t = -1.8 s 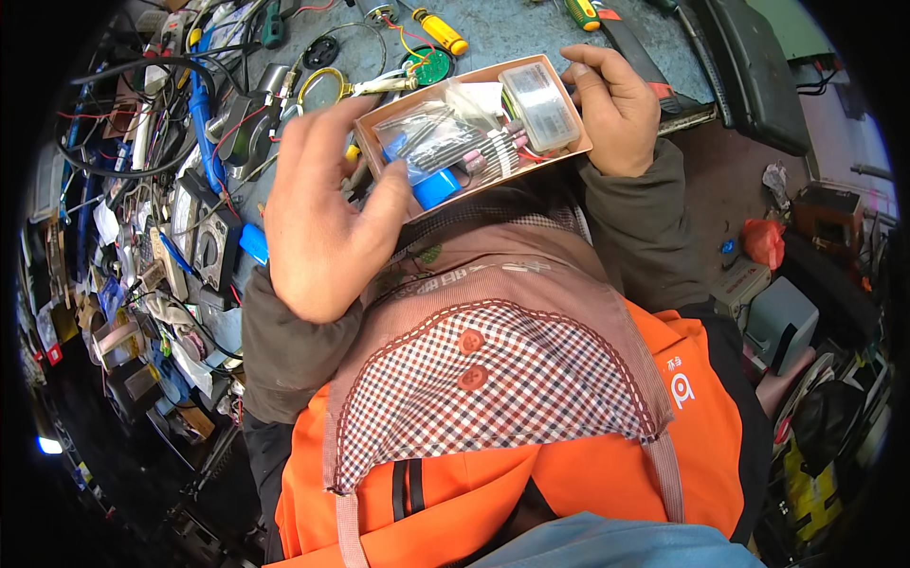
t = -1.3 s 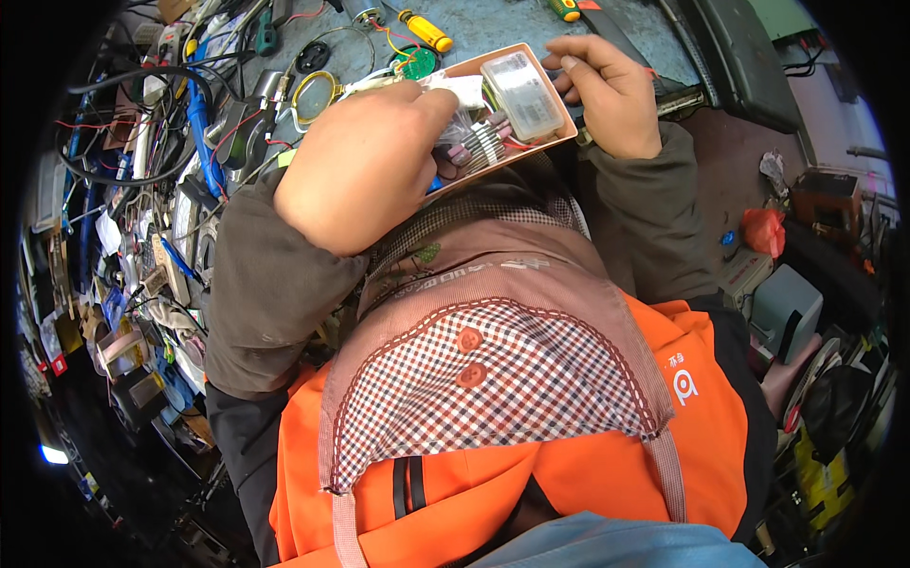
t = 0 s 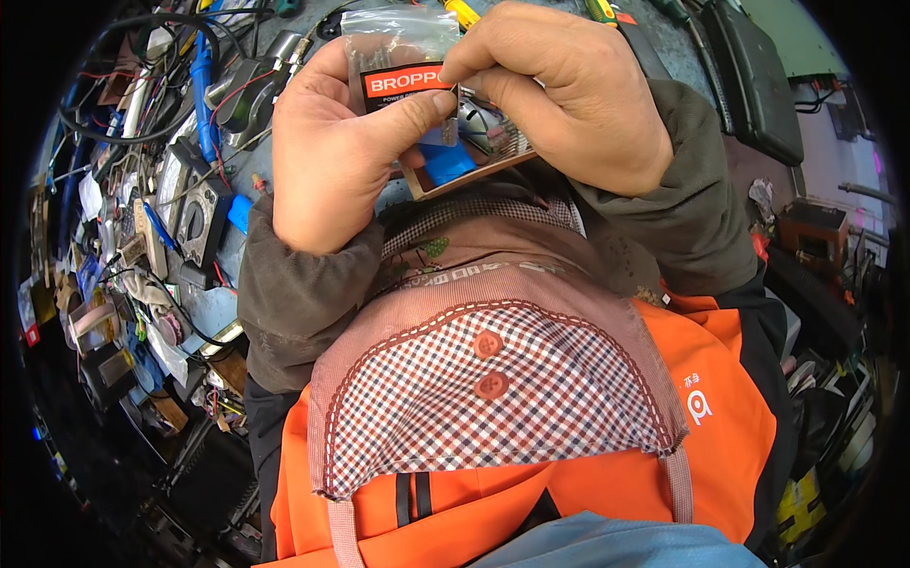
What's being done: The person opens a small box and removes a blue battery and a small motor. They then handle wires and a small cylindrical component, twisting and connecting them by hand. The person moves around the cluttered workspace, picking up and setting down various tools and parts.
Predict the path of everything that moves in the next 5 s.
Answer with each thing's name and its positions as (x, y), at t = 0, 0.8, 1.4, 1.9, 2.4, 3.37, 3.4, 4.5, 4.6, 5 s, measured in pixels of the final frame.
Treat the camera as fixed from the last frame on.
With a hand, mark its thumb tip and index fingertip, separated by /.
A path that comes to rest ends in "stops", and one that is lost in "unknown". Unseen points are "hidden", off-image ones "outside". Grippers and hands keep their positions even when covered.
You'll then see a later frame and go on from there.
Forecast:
clear BROPPE plastic bag: (404, 78) (374, 96) (351, 102) (338, 105) (349, 104) (361, 108) stops
blue battery pack with wires: (445, 156) (445, 156) (441, 145) (458, 150) (487, 80) (540, 21) stops
set of grinding bits in white holder: (509, 138) (538, 77) hidden hidden hidden (572, 73) stops
left hand: (445, 99)/(419, 52) (415, 105)/(374, 69) (392, 104)/(337, 82) (382, 102)/(330, 86) (389, 107)/(341, 89) (406, 110)/(361, 84) stops
right hand: (480, 67)/(465, 57) (544, 73)/(535, 67) (468, 141)/(440, 91) (479, 149)/(462, 101) (510, 82)/(468, 14) (585, 11)/outside (588, 7)/outside (489, 135)/(477, 131) stops

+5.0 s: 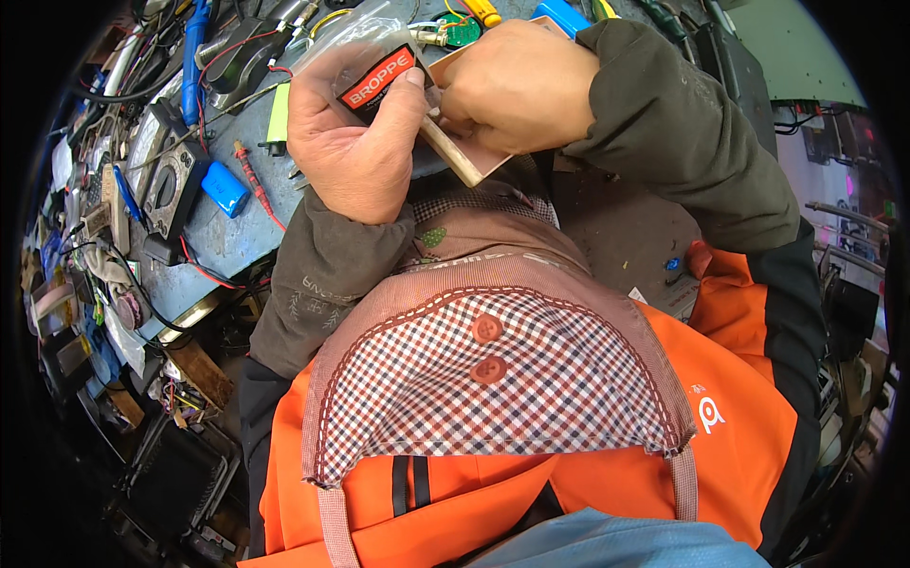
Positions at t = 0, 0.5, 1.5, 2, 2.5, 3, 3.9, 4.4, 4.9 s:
pink cardboard box: (486, 125) (486, 125) (486, 125) (486, 125) (486, 125) (486, 125) (486, 125) (490, 114) (485, 104)
clear BROPPE plastic bag: (370, 71) (367, 77) (361, 78) (366, 80) (364, 80) (361, 80) (358, 82) (343, 87) (302, 81)
left hand: (420, 79)/(374, 50) (411, 85)/(368, 58) (408, 89)/(362, 61) (408, 91)/(363, 66) (410, 95)/(365, 63) (397, 87)/(350, 65) (397, 92)/(349, 68) (381, 93)/(335, 70) (344, 84)/(291, 65)
right hand: (481, 125)/(478, 116) (479, 133)/(478, 122) (483, 135)/(474, 123) (511, 232)/(497, 156) (507, 227)/(474, 152) (495, 121)/(478, 111) (458, 123)/(449, 105) (460, 133)/(455, 121) (458, 117)/(431, 106)

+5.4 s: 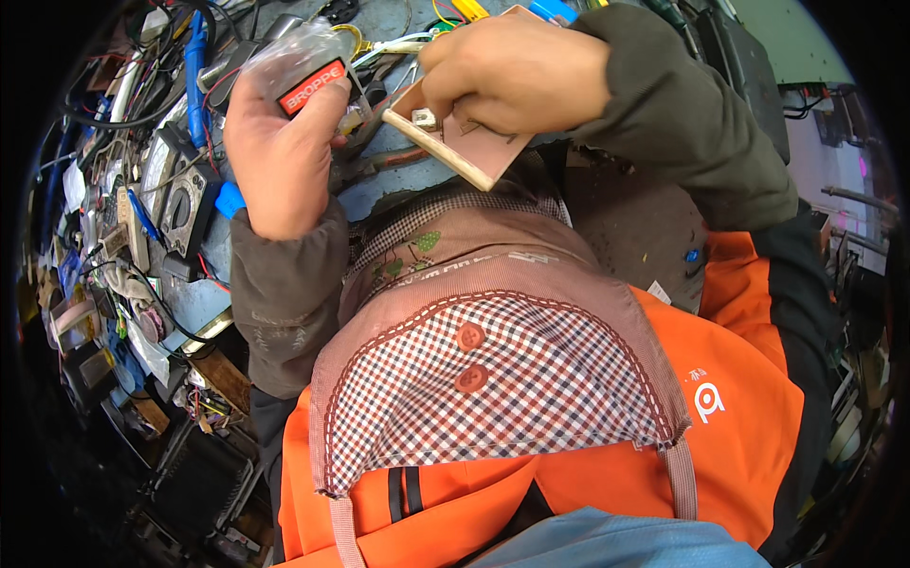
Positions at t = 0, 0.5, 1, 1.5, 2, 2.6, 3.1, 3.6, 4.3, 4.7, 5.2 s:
pink cardboard box: (481, 106) (493, 93) (511, 95) (498, 96) (491, 92) (482, 100) (495, 91) (473, 90) (445, 95) (441, 90) (452, 92)
clear BROPPE plastic bag: (306, 80) (320, 94) stops
left hand: (335, 82)/(310, 52) (348, 91)/(343, 33) (448, 243)/(466, 159) (417, 149)/(454, 119) (396, 143)/(385, 134) (391, 144)/(359, 132) (406, 136)/(365, 124) (382, 146)/(349, 131) (352, 129)/(340, 123) (375, 144)/(341, 127) (369, 101)/(351, 87)
right hand: (468, 112)/(438, 105) (585, 78)/(578, 59) (568, 75)/(568, 61) (564, 73)/(563, 63) (545, 66)/(548, 55) (510, 121)/(524, 93) (508, 128)/(525, 95) (500, 127)/(514, 95) (490, 127)/(502, 95) (488, 125)/(497, 92) (497, 128)/(505, 100)

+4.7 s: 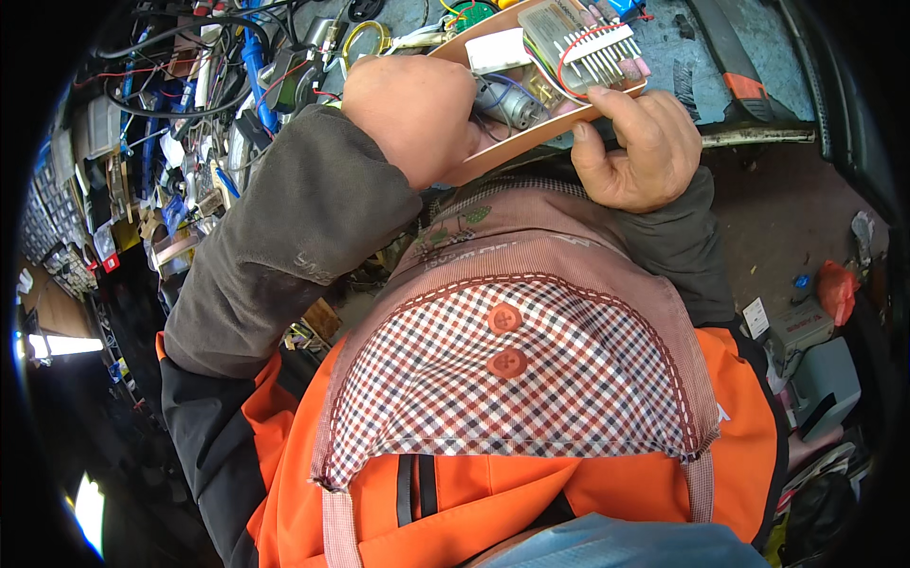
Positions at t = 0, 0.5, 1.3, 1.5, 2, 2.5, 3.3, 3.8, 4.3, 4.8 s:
pink cardboard box: (518, 88) (531, 89) (559, 85) stops
blue tweezers: hidden hidden hidden hidden hidden hidden hidden hidden (563, 258) (464, 85)
white tweezers sleeve: hidden hidden hidden hidden hidden hidden hidden hidden (487, 265) (449, 211)
left hand: (470, 126)/(434, 107) (451, 92)/(434, 75) (357, 163)/(350, 154) (375, 170)/(365, 156) (362, 166)/(356, 151) (353, 163)/(348, 148) (422, 149)/(410, 141) (440, 176)/(390, 160) (527, 244)/(515, 213) (473, 209)/(456, 192)

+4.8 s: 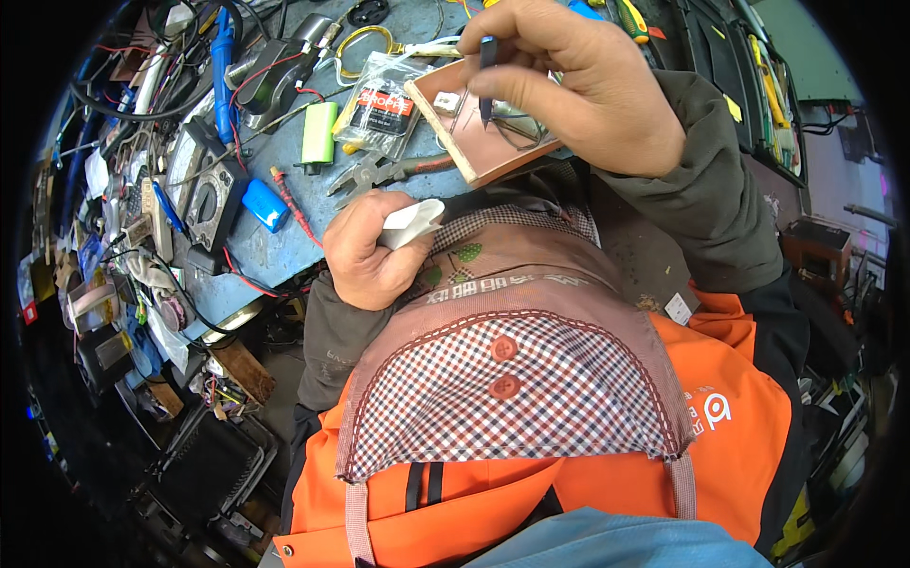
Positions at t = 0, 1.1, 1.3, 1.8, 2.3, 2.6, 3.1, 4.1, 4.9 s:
black plastic tool case: (739, 85) (739, 85) (739, 85) (739, 85) (739, 85) (739, 85) (739, 85) (739, 85) (776, 118)
blue tweezers: (486, 78) (530, 5) (621, 33) (765, 127) (822, 195) (827, 153) (638, 135) (582, 121) hidden
white tweezers sleeve: (411, 223) (406, 227) (404, 226) (402, 234) (297, 194) (292, 147) (441, 132) (544, 132) (784, 99)
left hand: (426, 226)/(413, 207) (426, 221)/(406, 206) (427, 218)/(406, 204) (430, 230)/(404, 207) (352, 217)/(337, 191) (346, 177)/(329, 154) (459, 171)/(426, 123) (493, 209)/(414, 47) (356, 110)/(335, 71)
right hand: (488, 74)/(471, 62) (540, 24)/outside outside unknown

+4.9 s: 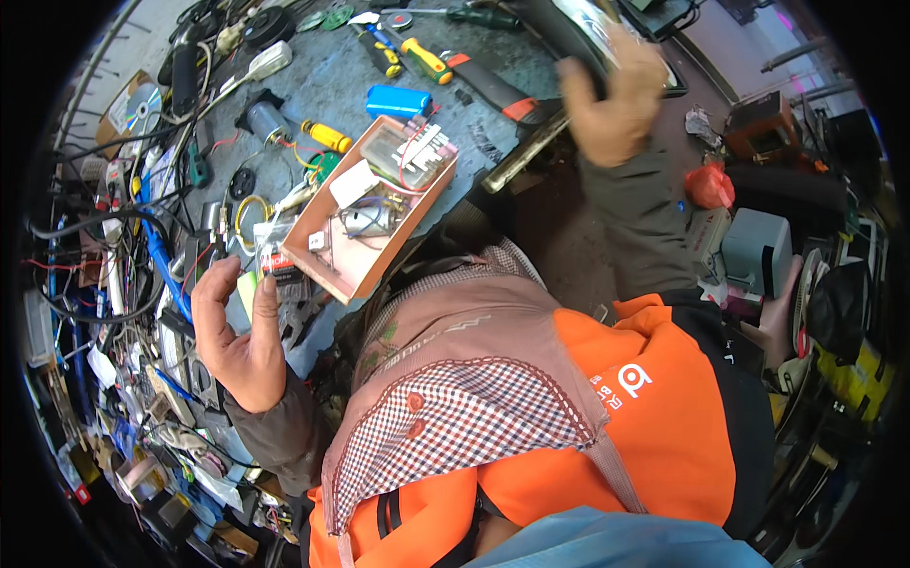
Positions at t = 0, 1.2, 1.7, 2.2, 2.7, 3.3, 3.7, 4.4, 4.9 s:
clear BROPPE plastic bag: (280, 253) (280, 253) (280, 253) (216, 276) (338, 219) (379, 209) (344, 228) stops
blue battery pack with wires: (398, 102) (398, 102) (398, 102) (398, 102) (398, 102) (386, 98) (404, 79) (440, 50) (466, 32)
black plastic tool case: (597, 50) (558, 240) (447, 244) hidden hidden hidden hidden hidden hidden
left hand: (261, 285)/(233, 266) (254, 291)/(239, 279) (279, 287)/(247, 276) (237, 279)/(228, 283) (329, 226)/(311, 205) (393, 242)/(374, 228) (284, 248)/(272, 230) (320, 253)/(290, 224) (370, 211)/(364, 146)
right hand: (557, 76)/(595, 38) (617, 240)/(598, 219) (447, 231)/(438, 227) (465, 240)/(453, 224) (457, 97)/(449, 89) (407, 101)/(413, 88) (393, 59)/(401, 57) outside (496, 12)/(467, 32)

